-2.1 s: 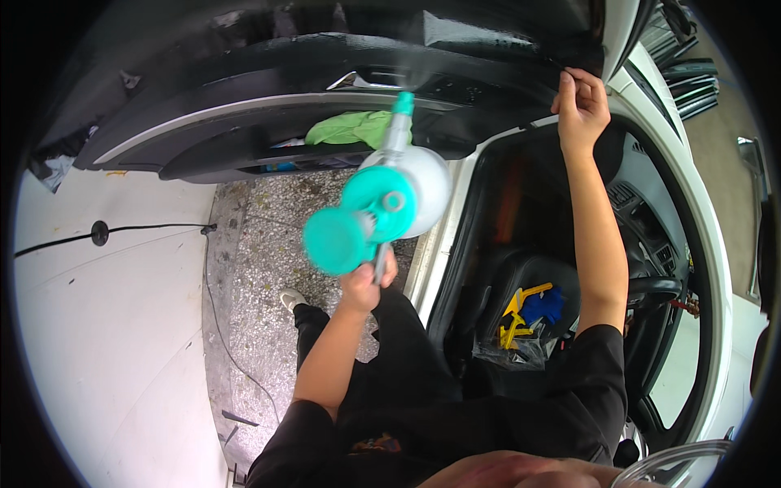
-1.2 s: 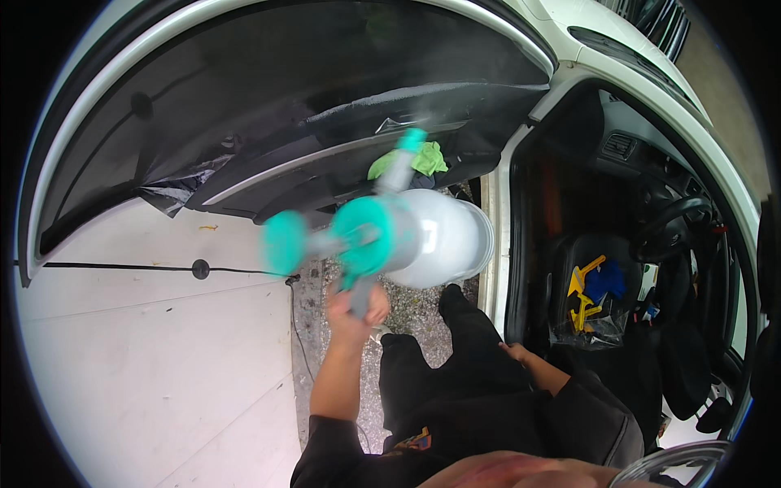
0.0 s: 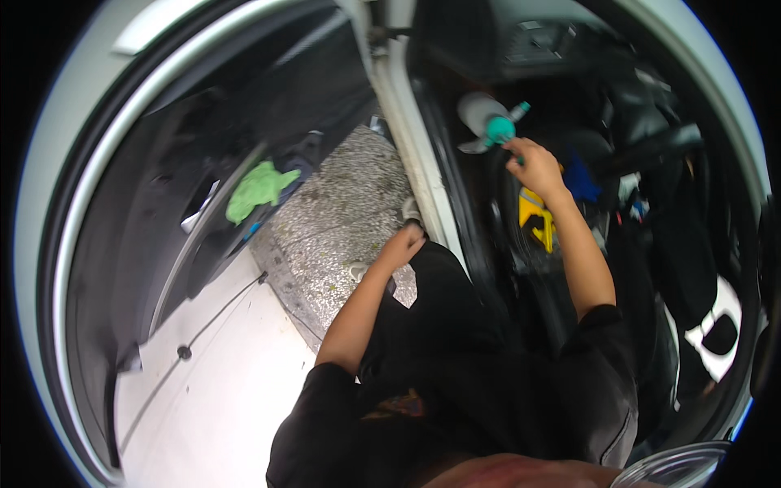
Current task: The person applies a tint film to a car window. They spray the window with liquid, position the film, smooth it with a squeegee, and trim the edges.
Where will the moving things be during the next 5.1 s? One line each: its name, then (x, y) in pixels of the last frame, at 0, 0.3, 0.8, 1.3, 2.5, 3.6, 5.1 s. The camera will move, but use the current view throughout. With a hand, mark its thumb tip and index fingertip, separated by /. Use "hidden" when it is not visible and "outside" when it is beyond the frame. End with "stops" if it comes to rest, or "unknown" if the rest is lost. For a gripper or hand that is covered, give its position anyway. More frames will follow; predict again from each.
dark window tint film: (165, 152) (165, 152) (165, 152) (149, 191) (139, 174) (146, 169) (122, 112)
left hand: (420, 244)/(415, 237) (309, 331)/(304, 337) (147, 345)/(149, 345) (145, 340)/(147, 340) (136, 342)/(119, 353) (135, 332)/(120, 346) (111, 327)/(114, 317)
right hand: (516, 161)/(510, 145) (521, 110)/(531, 90) (255, 279)/(267, 276) (154, 282)/(159, 282) (166, 263)/(179, 269) (175, 261)/(185, 266) (166, 223)/(163, 216)

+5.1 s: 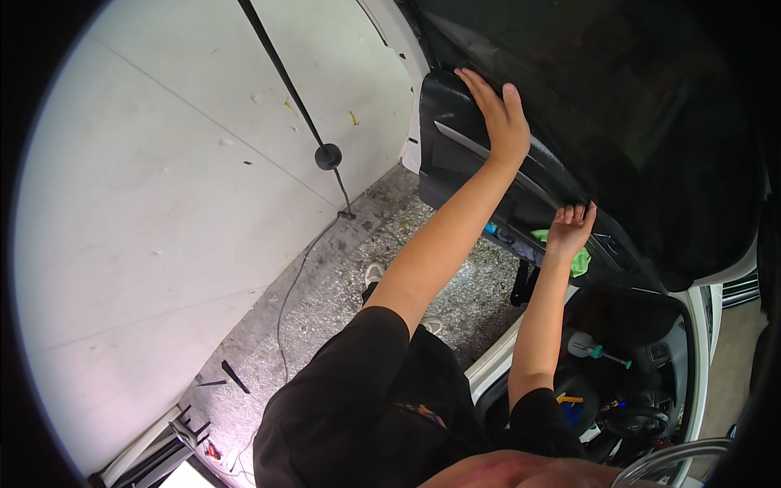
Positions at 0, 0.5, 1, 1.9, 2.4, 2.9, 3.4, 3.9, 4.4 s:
dark window tint film: (598, 110) (565, 112) (587, 148) (619, 184) (620, 187) (616, 185) (584, 160) (560, 128) (577, 140)
left hand: (509, 85)/(465, 69) (553, 181)/(550, 167) (602, 220)/(600, 217) (599, 220)/(592, 225) (598, 220)/(591, 224) (599, 221)/(591, 222) (542, 215)/(539, 203) (448, 81)/(441, 80) (497, 84)/(492, 83)
right hand: (594, 208)/(591, 200) (604, 221)/(601, 215) (615, 235)/(611, 230) (653, 241)/(653, 254) (650, 238)/(655, 257) (652, 240)/(653, 256) (659, 255)/(652, 248) (657, 249)/(647, 234) (643, 218)/(631, 199)

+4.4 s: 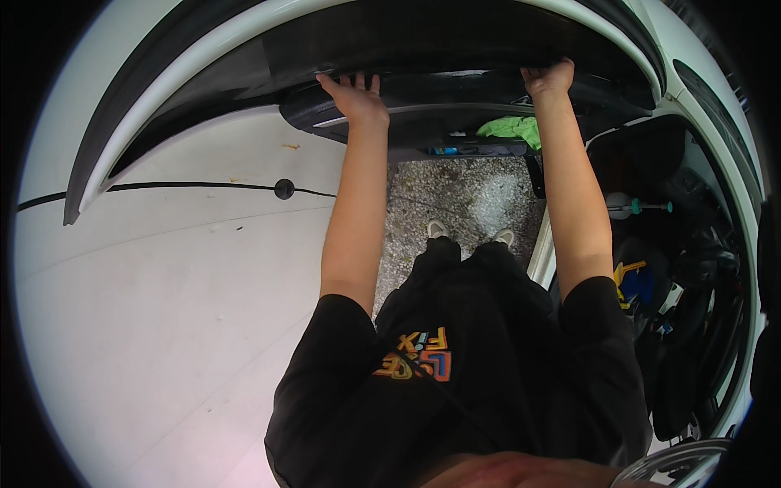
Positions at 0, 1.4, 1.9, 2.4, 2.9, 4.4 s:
dark window tint film: (427, 43) (394, 38) (389, 44) (389, 53) (406, 47) (451, 8)
left hand: (315, 77)/(331, 66) (344, 70)/(284, 73) (304, 89)/(308, 80) (346, 94)/(319, 80) (415, 95)/(431, 67) (440, 281)/(428, 277)
right hand: (562, 54)/(543, 44) (430, 50)/(394, 62) (433, 51)/(402, 58) (503, 76)/(488, 68) (531, 61)/(527, 60) (587, 325)/(589, 328)

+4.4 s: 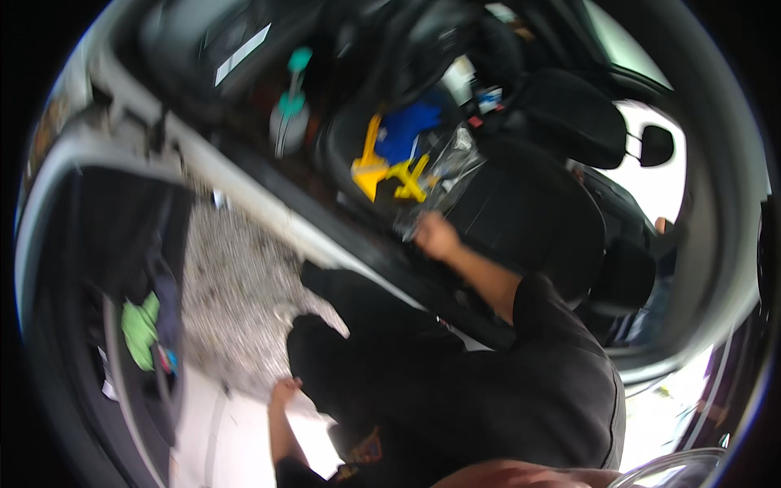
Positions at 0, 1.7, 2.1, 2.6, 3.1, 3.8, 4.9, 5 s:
white car door: (104, 311) (104, 311) (104, 311) (104, 311) (104, 311) (104, 311) (114, 409) (116, 411)
crumpled clear plastic liner: (448, 174) (448, 174) (448, 174) (448, 174) (440, 178) (425, 138) hidden hidden
left hand: (300, 379)/(295, 387) (274, 377)/(277, 378) (310, 413)/(314, 413) (281, 387)/(287, 388) (287, 387)/(292, 388) (286, 384)/(291, 387) outside outside
right hand: (418, 234)/(425, 226) (426, 242)/(428, 217) (401, 129)/(414, 120) (440, 146)/(465, 125) (472, 157)/(484, 160) (453, 128)/(453, 132) unknown

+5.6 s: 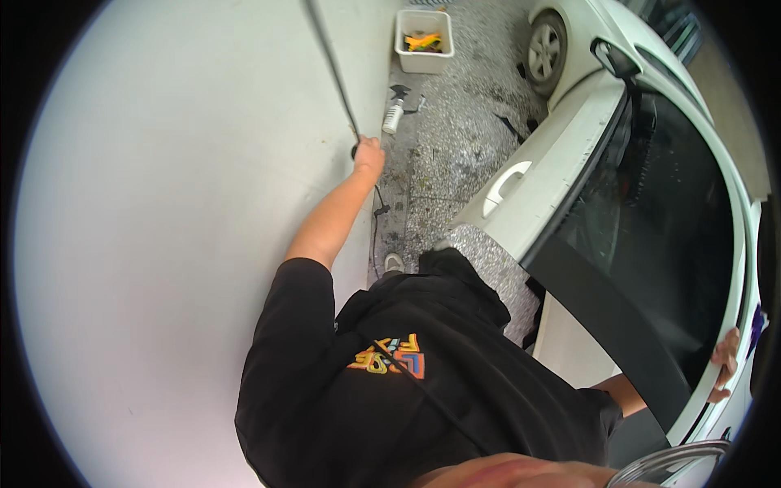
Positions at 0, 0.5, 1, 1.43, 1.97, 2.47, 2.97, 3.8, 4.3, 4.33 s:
white car door: (574, 177) (586, 207) (586, 207) (586, 207) (586, 207) (586, 207) (586, 207) (586, 207) (569, 195) (577, 204)
black long-handled squeegee: hidden hidden hidden hidden hidden (432, 60) (499, 111) (518, 418) (521, 372) (521, 369)
left hand: (377, 159)/(373, 154) (351, 170)/(346, 166) (382, 114)/(377, 115) outside outside outside outside (546, 241)/(553, 253) (539, 340)/(551, 348) (540, 344)/(552, 351)
right hand: (690, 336)/(667, 313) (553, 328)/(536, 331) (502, 249)/(488, 260) (472, 55)/(470, 61) (424, 82)/(423, 89) (435, 56)/(436, 58) (497, 109)/(502, 112) (523, 411)/(513, 402) unknown

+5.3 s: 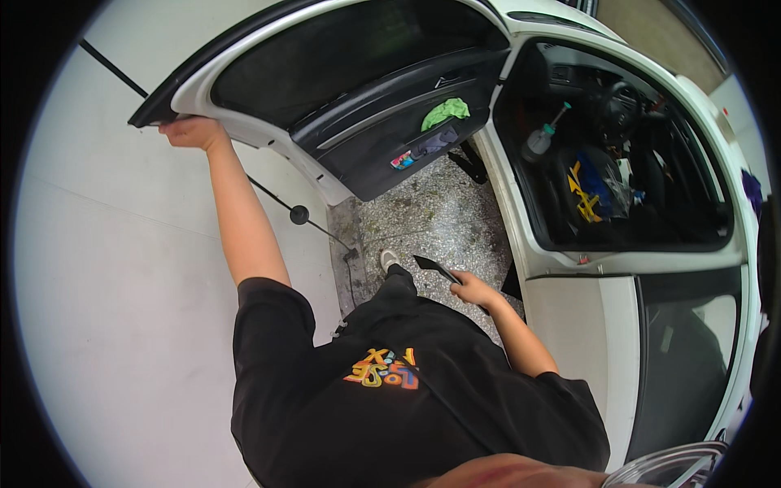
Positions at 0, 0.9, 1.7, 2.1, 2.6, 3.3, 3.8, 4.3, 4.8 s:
black long-handled squeegee: (439, 270) (416, 148) (440, 46) (419, 59) (375, 76) (342, 91) (349, 88) stops
left hand: (159, 128)/(177, 108) (419, 159)/(407, 161) (344, 104)/(342, 94) (314, 106)/(312, 88) (310, 101)/(314, 81) (289, 103)/(305, 84) (282, 113)/(301, 93) (297, 124)/(304, 108) (325, 122)/(313, 107)
right hand: (447, 285)/(444, 275) (469, 106)/(460, 92) (432, 51)/(432, 49) (406, 58)/(409, 65) (361, 76)/(367, 83) (328, 93)/(334, 98) (333, 93)/(339, 96) stops

